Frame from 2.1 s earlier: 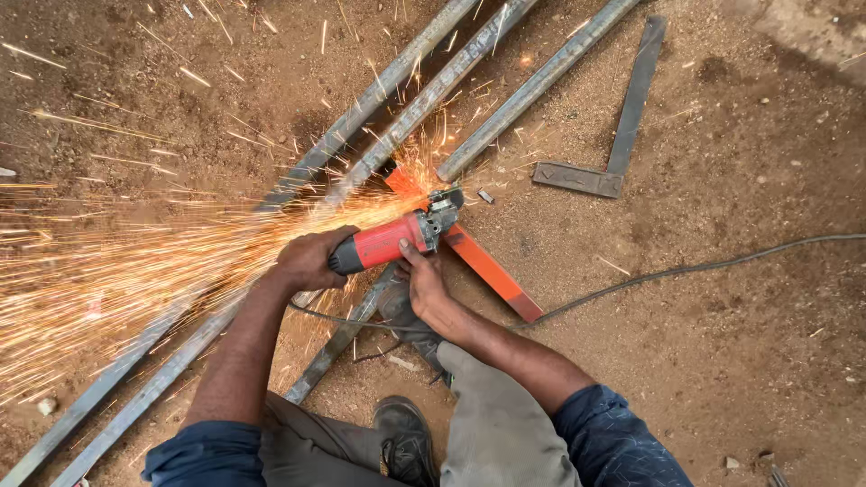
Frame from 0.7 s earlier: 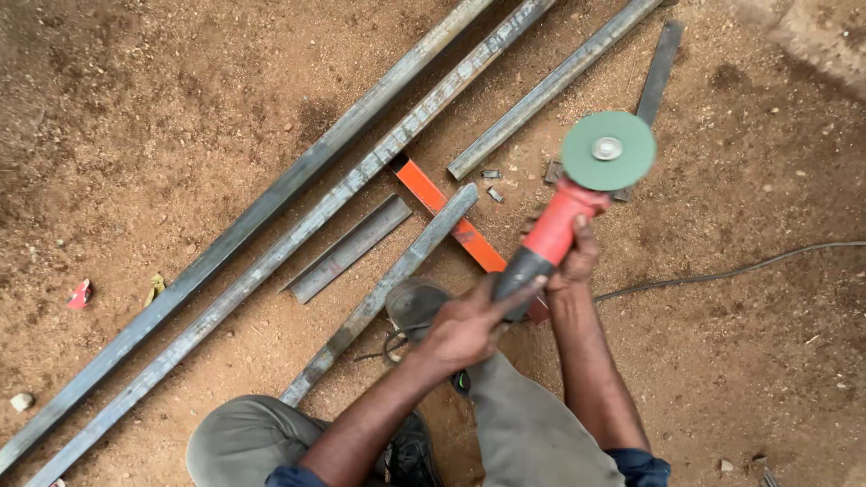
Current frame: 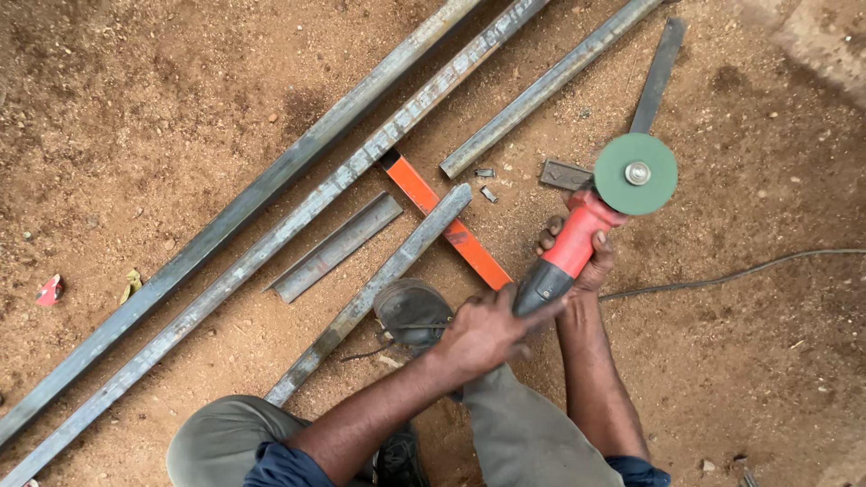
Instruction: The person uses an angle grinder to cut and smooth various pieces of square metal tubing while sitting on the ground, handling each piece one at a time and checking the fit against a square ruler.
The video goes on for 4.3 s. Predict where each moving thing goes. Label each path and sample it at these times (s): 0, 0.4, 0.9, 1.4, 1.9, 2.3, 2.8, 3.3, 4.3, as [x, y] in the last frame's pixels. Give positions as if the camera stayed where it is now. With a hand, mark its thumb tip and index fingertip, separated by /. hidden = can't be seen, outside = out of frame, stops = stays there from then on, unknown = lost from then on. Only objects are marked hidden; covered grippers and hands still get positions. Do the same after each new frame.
red angle grinder with green disc: [585, 230] [582, 231] [645, 289] [649, 305] [648, 307] [670, 303] stops
square steel tube with pointed end: [363, 300] [363, 300] [361, 310] [357, 316] [323, 358] [323, 358] [356, 327] outside outside
short angle iron piece: [337, 248] [337, 248] [337, 248] [337, 248] [338, 245] [377, 255] [621, 219] [625, 317] [521, 335]
left hand: [529, 355]/[559, 306] [491, 300]/[489, 256] [379, 310]/[366, 290] [380, 310]/[364, 286] [322, 253]/[315, 233] [365, 263]/[370, 249] [416, 303]/[381, 252] [341, 433]/[313, 390] outside
right hand: [596, 232]/[565, 194] [562, 240]/[586, 210] [628, 308]/[652, 278] [627, 316]/[679, 289] [622, 299]/[659, 279] [467, 303]/[450, 245] [590, 272]/[615, 197] [588, 327]/[603, 269] [519, 346]/[523, 279]

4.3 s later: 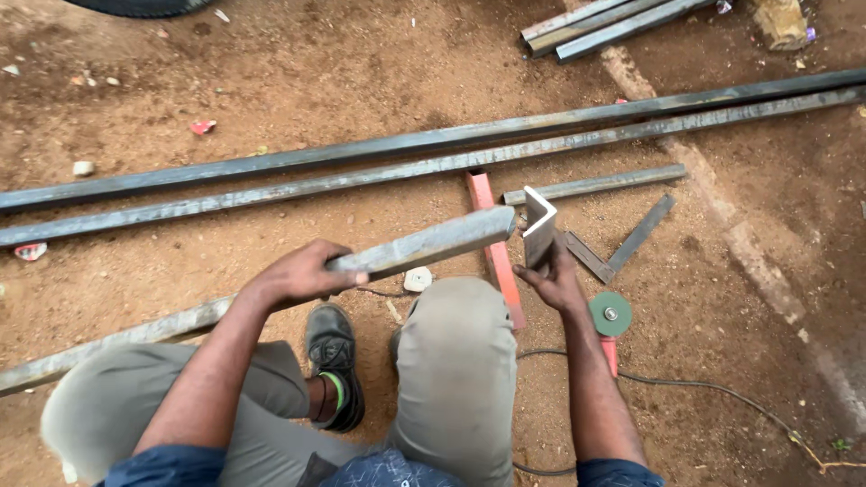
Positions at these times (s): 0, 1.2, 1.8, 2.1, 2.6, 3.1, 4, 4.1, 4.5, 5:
square steel tube with pointed end: [264, 295] [302, 258] [305, 258] [307, 256] [305, 257] [303, 263] [318, 230] [322, 236] [429, 224] [440, 238]
short angle iron piece: [539, 230] [509, 243] [515, 244] [516, 246] [515, 247] [522, 248] [557, 267] [574, 299] [629, 406] [644, 463]
left hand: [367, 275]/[355, 275] [368, 280]/[350, 262] [374, 275]/[354, 259] [370, 279]/[349, 268] [370, 278]/[352, 266] [372, 282]/[351, 274] [393, 256]/[376, 227] [397, 259]/[386, 225] [413, 222]/[411, 211] [406, 233]/[402, 211]
right hand: [516, 268]/[539, 227] [503, 266]/[500, 219] [499, 263]/[497, 218] [499, 265]/[495, 216] [493, 270]/[492, 218] [496, 275]/[497, 219] [534, 298]/[554, 261] [552, 323]/[575, 287] [616, 420]/[641, 390] [668, 464]/[673, 454]

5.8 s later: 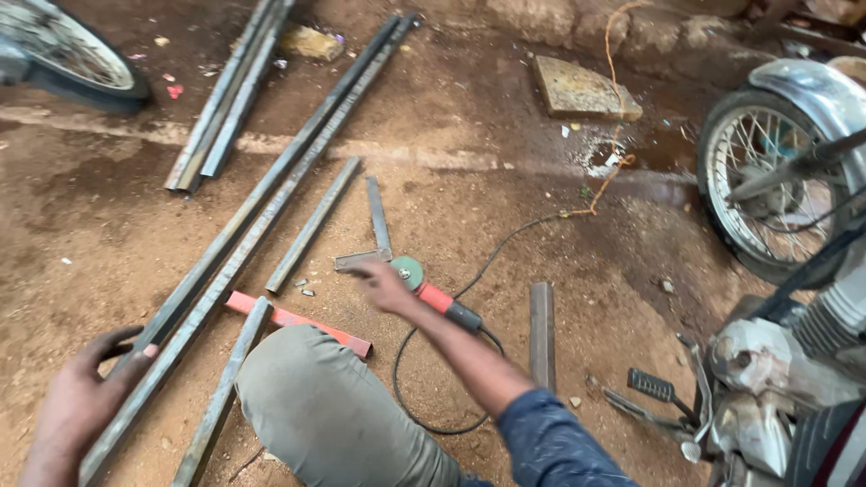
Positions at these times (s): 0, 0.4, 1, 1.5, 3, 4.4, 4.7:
square steel tube with pointed end: [227, 386] [227, 386] [227, 386] [227, 386] outside outside outside
left hand: [154, 351]/[134, 329] [181, 349]/[163, 314] [232, 305]/[226, 283] [53, 450]/[42, 444] outside outside outside
right hand: [356, 282]/[343, 269] [206, 278]/[189, 264] [239, 279]/[216, 269] [305, 370]/[298, 365] [357, 331]/[351, 325] [289, 439]/[270, 419] [266, 422]/[234, 404]

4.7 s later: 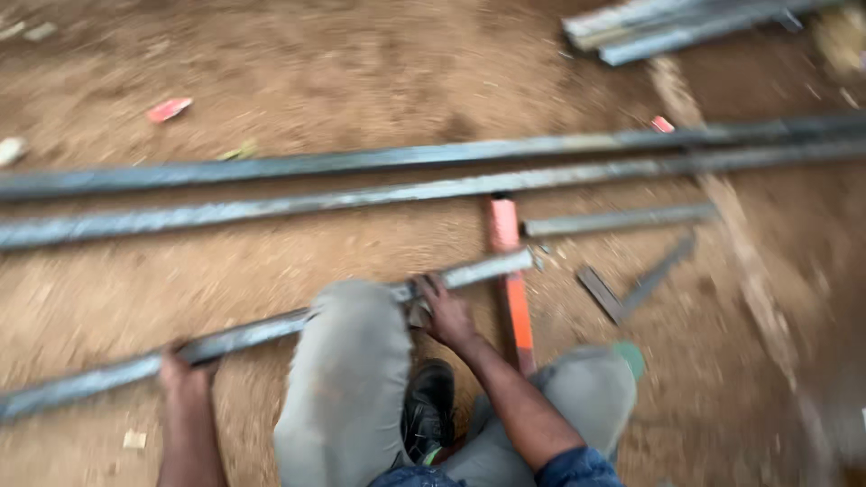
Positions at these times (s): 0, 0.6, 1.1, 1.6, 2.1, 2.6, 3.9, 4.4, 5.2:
square steel tube with pointed end: [264, 331] [369, 156] [504, 205] stops
left hand: [179, 329]/[184, 315] [261, 137]/[278, 135] [518, 255]/[518, 237] outside/[640, 481] outside outside [444, 217]/[427, 204] [449, 213]/[432, 198] [449, 231]/[433, 216]
right hand: [423, 312]/[421, 274] [550, 280]/[604, 240] [528, 272]/[555, 232] [610, 217]/[628, 206] [631, 228]/[631, 223] [568, 251]/[578, 230] outside outside outside

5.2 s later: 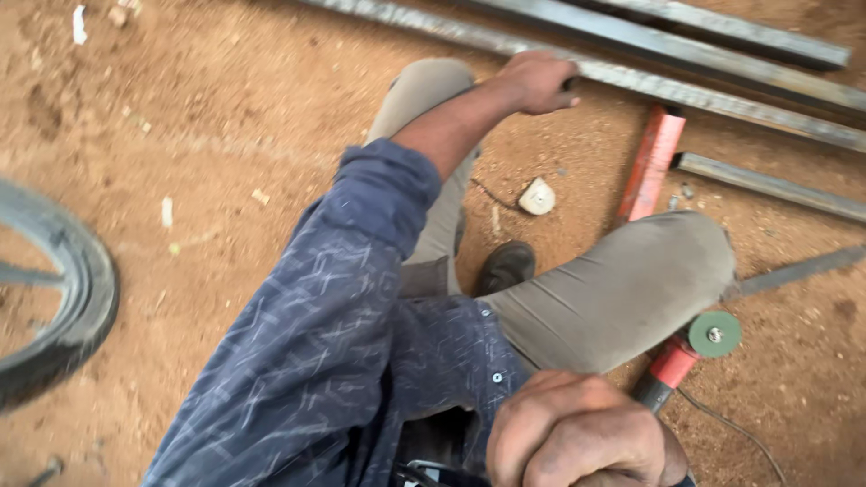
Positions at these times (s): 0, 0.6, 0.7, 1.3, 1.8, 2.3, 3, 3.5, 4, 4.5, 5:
long square steel tube: [622, 77] [622, 77] [622, 77] [622, 77] [642, 95] [726, 156] [764, 203] [730, 208] [660, 179] [634, 174] [661, 192]
short orange square tube: [651, 165] [651, 165] [651, 165] [651, 165] [651, 165] [651, 165] [651, 165] [651, 165] [604, 235] [618, 195] [622, 195]
left hand: [577, 103]/[567, 82] [572, 108]/[560, 89] [574, 107]/[561, 88] [570, 114]/[558, 95] [536, 105]/[537, 64] [523, 119]/[538, 90] [512, 148]/[524, 119] [524, 163]/[547, 128] [519, 159]/[534, 130] [520, 164]/[533, 140] [515, 161]/[536, 144]
right hand: outside [462, 461]/[427, 412] [472, 446]/[466, 403] [450, 427]/[450, 403] [620, 456]/[588, 428] [572, 209]/[560, 208] [555, 158]/[547, 152] [734, 266]/[742, 258] [586, 306]/[601, 314] [580, 264]/[605, 270] [592, 279]/[605, 273]

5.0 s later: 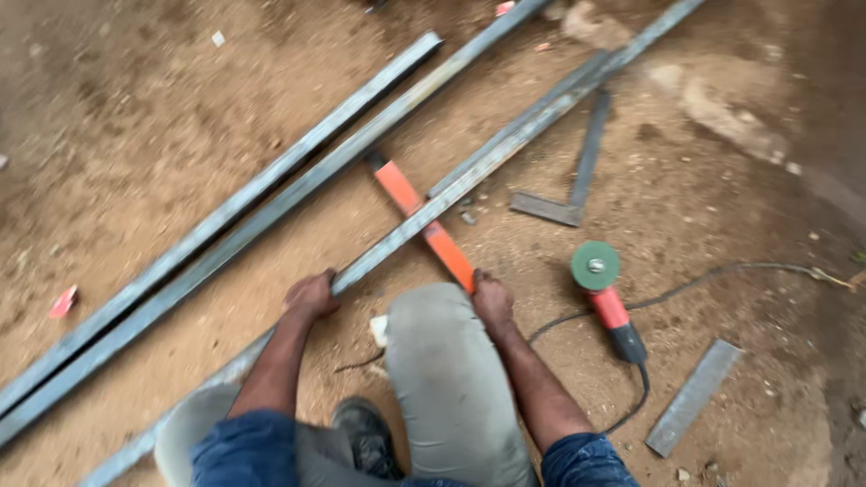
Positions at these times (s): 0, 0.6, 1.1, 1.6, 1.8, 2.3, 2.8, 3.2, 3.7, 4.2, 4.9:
long square steel tube: [413, 226] [458, 211] [438, 242] stops
short orange square tube: [426, 225] [415, 234] [414, 238] [413, 229] [415, 236] [423, 244] stops
white tape measure: [379, 329] [379, 329] [390, 327] [401, 325] [405, 325] [412, 345] [388, 366] [396, 353] [378, 344] [385, 327] [340, 369]
left hand: [334, 303]/[335, 275] [334, 316]/[338, 287] [390, 327]/[392, 303] [401, 337]/[400, 321] [398, 319]/[395, 287] [409, 296]/[405, 281] [412, 346]/[393, 306] [414, 319]/[404, 308] [395, 313]/[373, 288] [387, 306]/[380, 296] [341, 323]/[328, 307]
right hand: [481, 288]/[483, 273] [460, 292]/[468, 282] [464, 298]/[471, 285] [455, 296]/[465, 294] [457, 294]/[466, 288] [429, 293]/[429, 289] [594, 213]/[589, 218] [503, 263]/[505, 247] [546, 203]/[538, 205] [536, 203]/[526, 216] [594, 149]/[590, 145]

